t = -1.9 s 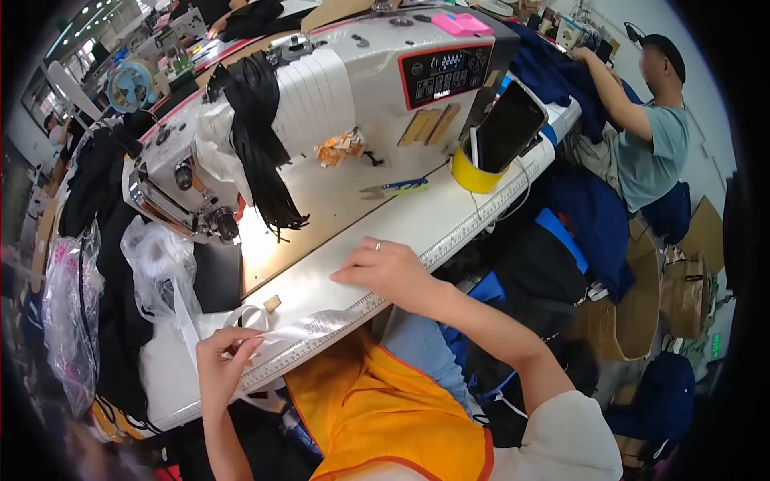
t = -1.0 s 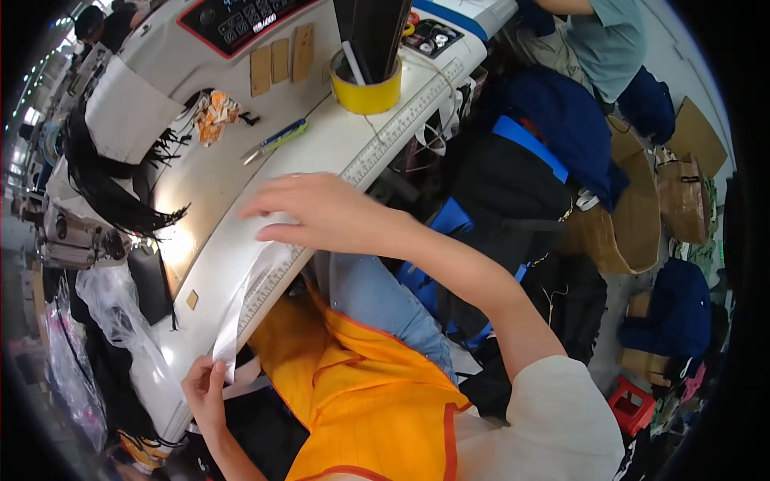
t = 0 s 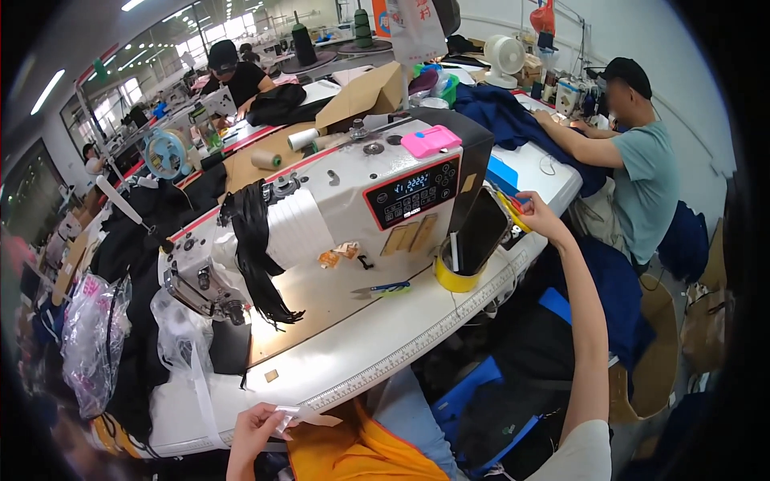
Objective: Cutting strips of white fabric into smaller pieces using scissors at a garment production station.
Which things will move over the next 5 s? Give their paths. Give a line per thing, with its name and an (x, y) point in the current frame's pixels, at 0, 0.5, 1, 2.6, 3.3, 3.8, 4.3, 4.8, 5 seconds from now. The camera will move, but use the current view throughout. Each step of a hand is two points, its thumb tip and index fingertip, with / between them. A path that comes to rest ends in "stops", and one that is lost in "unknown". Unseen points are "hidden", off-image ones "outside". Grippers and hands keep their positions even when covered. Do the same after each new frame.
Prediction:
scissors with red and yellow handles: (511, 209) (548, 340) (354, 427) (345, 418) (358, 319) (376, 422) (345, 418) stops
white printed label ribbon: (292, 417) (294, 350) (277, 390) (306, 420) (314, 380) (303, 379) (305, 387) stops
left hand: (280, 414)/(284, 415) (284, 353)/(289, 351) (267, 396)/(277, 397) (301, 411)/(303, 412) (299, 402)/(305, 404) (289, 386)/(292, 386) (297, 391)/(301, 392) stops
right hand: (513, 219)/(515, 199) (528, 370)/(542, 307) (358, 449)/(341, 428) (345, 449)/(335, 412) (364, 324)/(360, 297) (377, 443)/(378, 407) (342, 435)/(346, 407) stops

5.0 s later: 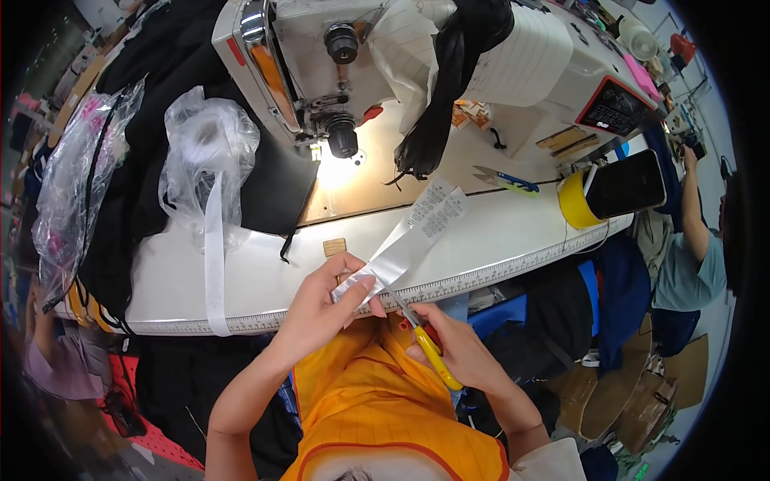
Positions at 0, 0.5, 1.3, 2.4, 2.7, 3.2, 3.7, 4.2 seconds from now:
scissors with red and yellow handles: (417, 327) (420, 322) (513, 216) (429, 326) (465, 305) (537, 204) (452, 345) (424, 327)
white printed label ribbon: (373, 279) (354, 282) (405, 280) (372, 289) (401, 333) (415, 276) (382, 270) (379, 282)
left hand: (371, 279)/(370, 281) (369, 277)/(367, 279) (374, 311)/(376, 310) (379, 289)/(378, 297) (409, 332)/(406, 316) (384, 305)/(385, 306) (376, 282)/(378, 287) (378, 286)/(379, 292)
right hand: (404, 351)/(413, 309) (407, 347)/(417, 304) (489, 230)/(502, 195) (418, 356)/(420, 314) (421, 344)/(431, 294) (509, 206)/(526, 178) (440, 366)/(442, 330) (410, 352)/(413, 315)

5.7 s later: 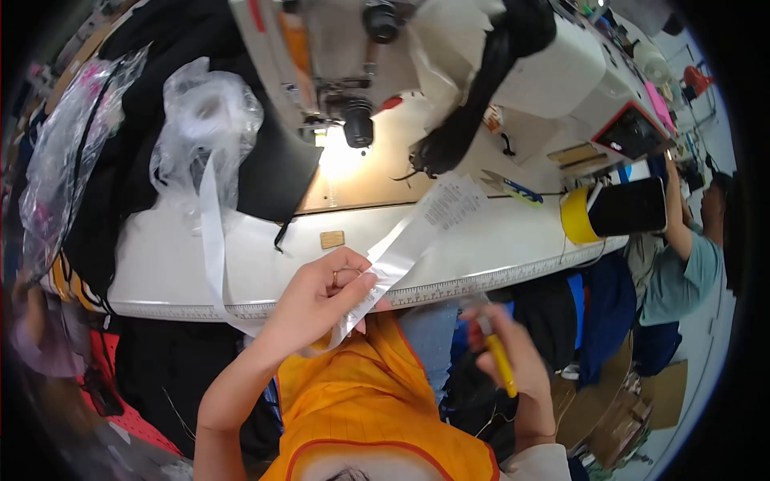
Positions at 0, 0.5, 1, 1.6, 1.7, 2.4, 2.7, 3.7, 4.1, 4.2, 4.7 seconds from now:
scissors with red and yellow handles: (490, 337) (427, 331) (488, 291) (532, 215) (524, 209) (429, 342) (422, 329) (568, 336) (632, 394) (638, 394) (670, 380)
white printed label ribbon: (379, 277) (379, 287) (415, 325) (409, 278) (406, 275) (390, 276) (373, 287) (381, 279) (473, 283) (473, 267) (511, 222)
white ribbon roll in a clear plastic bag: (206, 115) (206, 115) (206, 115) (206, 115) (206, 115) (206, 115) (206, 115) (204, 128) (205, 130) (206, 131) (215, 139)
left hand: (375, 278)/(374, 280) (378, 283)/(379, 286) (405, 330)/(405, 317) (376, 300)/(378, 299) (377, 298)/(378, 299) (380, 282)/(380, 287) (377, 285)/(380, 288) (200, 174)/(201, 168) (212, 164)/(211, 147) (213, 163)/(210, 145) (208, 175)/(207, 139)
right hand: (472, 343)/(481, 304) (415, 356)/(416, 317) (438, 323)/(453, 274) (499, 224)/(517, 188) (497, 216)/(514, 184) (414, 362)/(420, 324) (406, 355)/(417, 312) (530, 361)/(560, 316) (640, 404)/(653, 389) (646, 409)/(661, 390) (676, 377)/(685, 363)

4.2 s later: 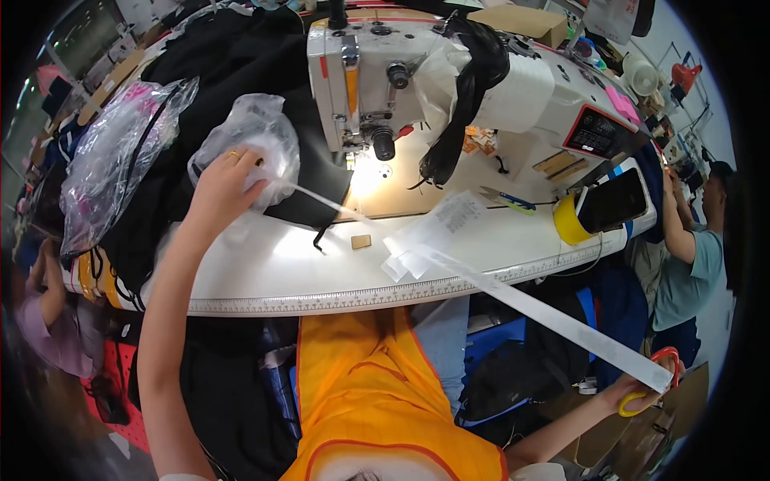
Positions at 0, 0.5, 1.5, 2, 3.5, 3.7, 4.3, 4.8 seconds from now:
scissors with red and yellow handles: (652, 379) (688, 373) (653, 361) (498, 268) (448, 330) (451, 322) (537, 229) (509, 282)
white printed label ribbon: (481, 281) (518, 247) (475, 347) (423, 317) (410, 287) (398, 290) (436, 279) (403, 277)
left hand: (259, 180)/(258, 164) (250, 193)/(250, 163) (462, 371)/(489, 289) (411, 347)/(422, 305) (405, 283)/(402, 288) (401, 283)/(400, 288) (405, 304)/(405, 306) (400, 274)/(398, 279)
right hand: (662, 391)/(675, 369) (693, 368)/(700, 353) (654, 366)/(661, 327) (464, 311)/(465, 259) (433, 349)/(440, 314) (440, 347)/(446, 310) (507, 241)/(521, 212) (493, 296)/(506, 262)

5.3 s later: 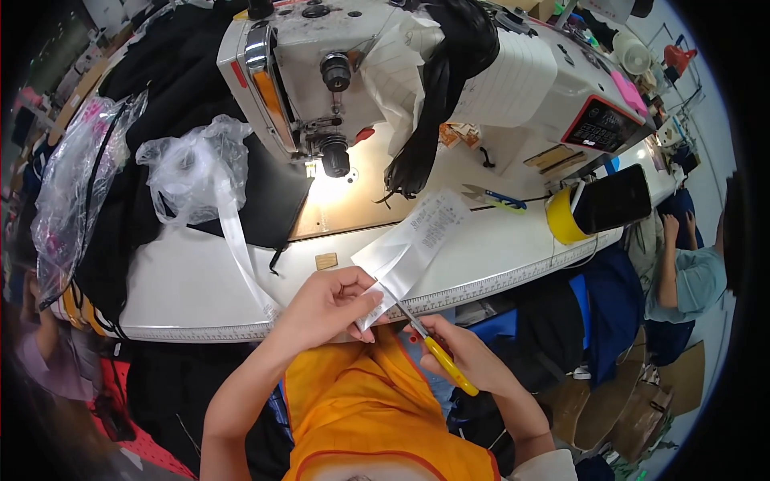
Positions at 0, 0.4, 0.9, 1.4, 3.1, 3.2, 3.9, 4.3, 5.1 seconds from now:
scissors with red and yellow handles: (426, 337) (448, 332) (526, 213) (445, 360) (432, 364) (430, 361) (426, 336) (501, 280) (516, 236)
white printed label ribbon: (378, 302) (385, 324) (409, 290) (379, 286) (380, 293) (380, 292) (367, 302) (405, 319) (363, 301)
left hand: (380, 294)/(379, 300) (386, 312)/(384, 312) (376, 312)/(377, 316) (373, 288)/(373, 293) (374, 296)/(375, 298) (374, 296)/(374, 298) (376, 294)/(378, 298) (390, 338)/(391, 334) (361, 304)/(361, 302)
right hand: (424, 357)/(417, 330) (423, 364)/(421, 321) (492, 233)/(507, 199) (436, 384)/(434, 350) (423, 382)/(427, 345) (418, 381)/(421, 346) (414, 359)/(411, 331) (458, 301)/(474, 258) (498, 246)/(520, 208)

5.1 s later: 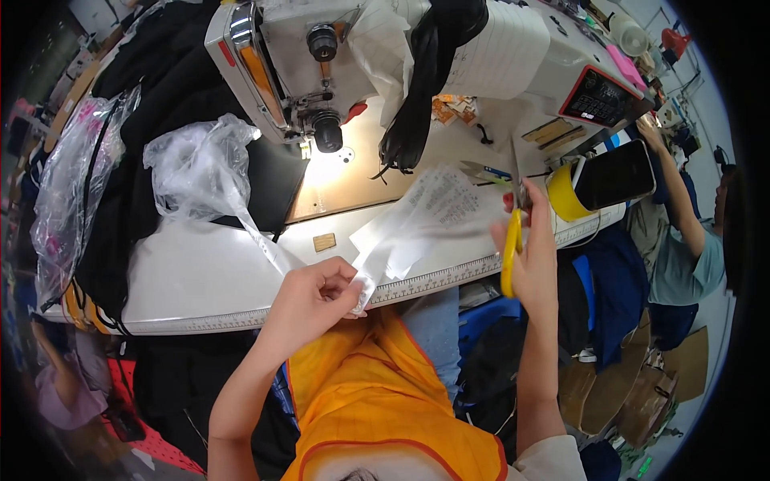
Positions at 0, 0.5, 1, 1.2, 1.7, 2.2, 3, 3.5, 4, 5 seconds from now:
scissors with red and yellow handles: (516, 212) (435, 333) (431, 326) (448, 320) (516, 316) (497, 341) (357, 333) (414, 309) (464, 285) (449, 317)
white printed label ribbon: (363, 283) (375, 284) (369, 295) (379, 310) (362, 309) (317, 307) (304, 289) (346, 263) (293, 273) (345, 321)
white ribbon roll in a clear plastic bag: (197, 167) (197, 167) (197, 167) (197, 167) (190, 186) (192, 186) (201, 201) (213, 177) (189, 186) (189, 186)
left hand: (361, 286)/(361, 284) (369, 281)/(371, 287) (371, 286)/(372, 293) (373, 305)/(371, 303) (276, 284)/(278, 269) (234, 244)/(247, 227) (262, 295)/(261, 275) (234, 204)/(212, 174) (408, 379)/(422, 347) (257, 304)/(260, 296)
right hand: (498, 222)/(518, 183) (424, 356)/(422, 326) (420, 356)/(421, 319) (421, 362)/(417, 310) (479, 343)/(505, 301) (482, 380)/(470, 347) (325, 351)/(336, 316) (446, 382)/(432, 369) (442, 350)/(436, 320) (433, 352)/(427, 307)

